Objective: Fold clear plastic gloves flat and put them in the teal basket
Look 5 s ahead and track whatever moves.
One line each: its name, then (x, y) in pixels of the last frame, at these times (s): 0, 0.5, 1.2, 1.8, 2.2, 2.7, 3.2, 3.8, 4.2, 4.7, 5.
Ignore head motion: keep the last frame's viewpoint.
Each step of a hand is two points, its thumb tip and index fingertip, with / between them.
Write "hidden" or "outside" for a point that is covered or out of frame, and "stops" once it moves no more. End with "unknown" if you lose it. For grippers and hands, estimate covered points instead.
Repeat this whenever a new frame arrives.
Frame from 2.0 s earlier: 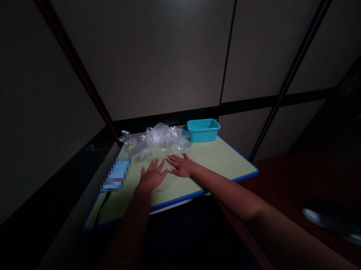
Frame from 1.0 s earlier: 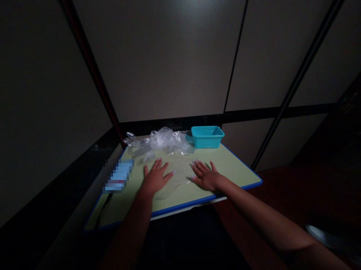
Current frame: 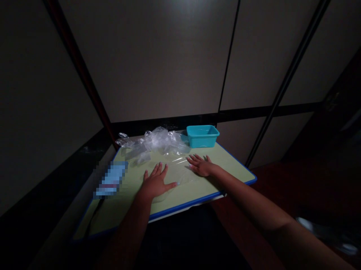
left hand: (177, 183)/(167, 165) (175, 184)/(163, 165) (177, 184)/(161, 165) (166, 172)/(162, 164) (155, 203)/(155, 197) (156, 199)/(156, 200) (154, 194)/(152, 197) (162, 174)/(160, 175) (164, 171)/(161, 172) (164, 176)/(163, 172) (163, 177)/(161, 175)
right hand: (189, 165)/(187, 158) (162, 176)/(158, 167) (158, 160)/(155, 155) (182, 169)/(177, 158) stops

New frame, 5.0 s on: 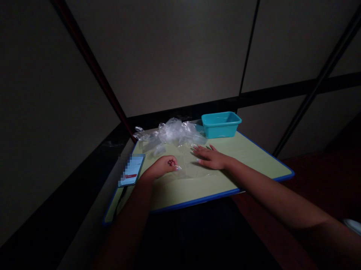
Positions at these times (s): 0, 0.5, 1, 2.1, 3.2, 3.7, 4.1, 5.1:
left hand: (179, 169)/(177, 167) (180, 169)/(174, 166) (178, 160)/(176, 163) (176, 161)/(174, 165) (178, 164)/(179, 152) (174, 163)/(170, 150) (178, 161)/(174, 149) (182, 160)/(180, 150)
right hand: (197, 162)/(192, 152) (180, 178)/(179, 171) (181, 171)/(181, 171) (180, 169)/(181, 168) (183, 170)/(180, 155) (183, 178)/(180, 156) (183, 170)/(180, 155) (187, 166)/(183, 153)

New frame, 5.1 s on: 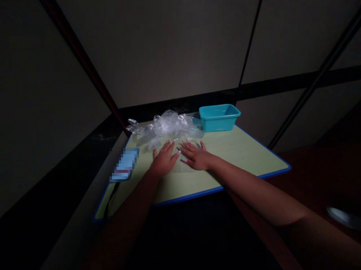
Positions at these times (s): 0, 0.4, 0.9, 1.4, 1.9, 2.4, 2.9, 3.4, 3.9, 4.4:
clear plastic glove: (184, 155) (184, 155) (184, 155) (184, 155) (184, 155) (187, 154) (187, 154) (189, 154) (192, 154) (192, 156)
left hand: (178, 154)/(176, 144) (200, 171)/(194, 153) (190, 163)/(184, 150) (191, 166)/(187, 150) (190, 167)/(187, 152) (183, 156)/(183, 143) (172, 137)/(173, 138) (175, 141)/(174, 141) (173, 142)/(170, 143) (175, 153)/(173, 154)
right hand: (183, 160)/(179, 146) (189, 155)/(186, 144) (188, 154)/(184, 144) (188, 148)/(186, 139) (202, 136)/(198, 134) (193, 139)/(194, 138) (185, 144)/(191, 140) (185, 147)/(190, 143) (191, 136)/(191, 139) (190, 151)/(190, 145)

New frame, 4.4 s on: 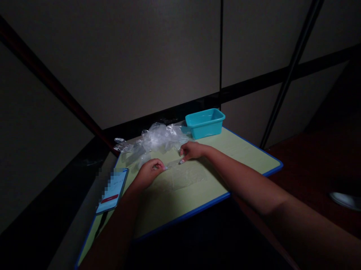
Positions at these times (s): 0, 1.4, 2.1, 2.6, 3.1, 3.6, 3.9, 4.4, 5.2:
clear plastic glove: (178, 173) (163, 180) stops
left hand: (166, 168)/(164, 169) (169, 172)/(170, 161) unknown
right hand: (181, 162)/(182, 155) (173, 173)/(167, 162) (188, 163)/(185, 152) (174, 171)/(171, 160) (186, 167)/(182, 156) (184, 163)/(178, 152) (174, 180)/(166, 163) (183, 197)/(168, 187) (179, 190)/(166, 172)

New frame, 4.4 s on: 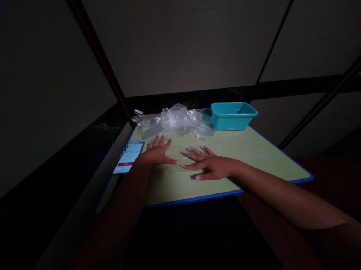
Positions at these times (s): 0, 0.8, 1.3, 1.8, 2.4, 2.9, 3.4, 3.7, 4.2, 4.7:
left hand: (177, 165)/(171, 140) (176, 145)/(171, 135) (202, 163)/(200, 145) unknown
right hand: (197, 181)/(184, 168) (196, 173)/(185, 153) (197, 155)/(194, 143) unknown

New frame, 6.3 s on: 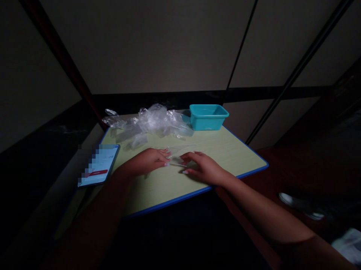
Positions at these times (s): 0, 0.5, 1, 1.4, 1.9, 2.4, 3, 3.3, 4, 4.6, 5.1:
left hand: (167, 165)/(172, 167) (168, 162)/(171, 164) (161, 157)/(161, 159) (160, 154)/(160, 158) (160, 152)/(159, 155) stops
right hand: (185, 172)/(180, 161) (201, 164)/(200, 163) (202, 153)/(203, 156) (195, 146)/(199, 149) (196, 145)/(198, 146) (195, 143)/(196, 144) (194, 143)/(195, 143) (194, 143)/(196, 143) (194, 143)/(196, 143) (195, 142)/(196, 141) (199, 142)/(193, 136)

